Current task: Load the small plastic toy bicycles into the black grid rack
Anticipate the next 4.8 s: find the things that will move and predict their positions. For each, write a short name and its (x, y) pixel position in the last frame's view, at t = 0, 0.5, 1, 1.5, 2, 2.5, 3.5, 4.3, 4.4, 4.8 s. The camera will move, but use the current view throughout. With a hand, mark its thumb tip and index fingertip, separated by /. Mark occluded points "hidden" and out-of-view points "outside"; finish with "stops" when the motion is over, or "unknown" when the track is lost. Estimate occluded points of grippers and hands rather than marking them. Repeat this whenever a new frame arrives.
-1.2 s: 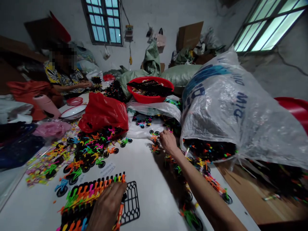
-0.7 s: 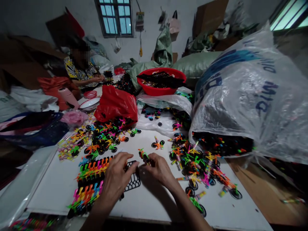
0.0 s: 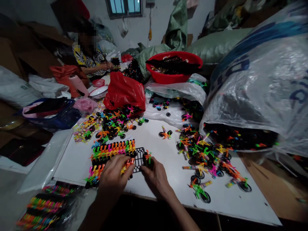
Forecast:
green and orange toy bicycle: (149, 159) (141, 169) hidden hidden hidden hidden hidden hidden hidden hidden
orange toy bicycle with black wheels: (166, 133) (166, 133) (166, 133) (157, 135) (150, 146) (147, 154) (148, 151) (138, 147) stops
orange toy bicycle with green handlebars: hidden hidden hidden hidden hidden hidden hidden (159, 149) (146, 161) (144, 169)
left hand: (135, 163)/(133, 158) (138, 173)/(140, 167) (134, 181)/(140, 177) (137, 158)/(141, 158) (141, 157)/(145, 156) (145, 159)/(148, 152) (145, 159)/(151, 156) (136, 151)/(142, 150) (135, 152)/(141, 150) (139, 177)/(143, 169)
right hand: (144, 165)/(146, 164) (140, 173)/(137, 170) (149, 167)/(147, 167) (151, 144)/(150, 144) (153, 151)/(154, 151) (146, 161)/(143, 158) (145, 161)/(145, 161) (161, 157)/(160, 156) (152, 164)/(150, 163) (143, 175)/(140, 173)

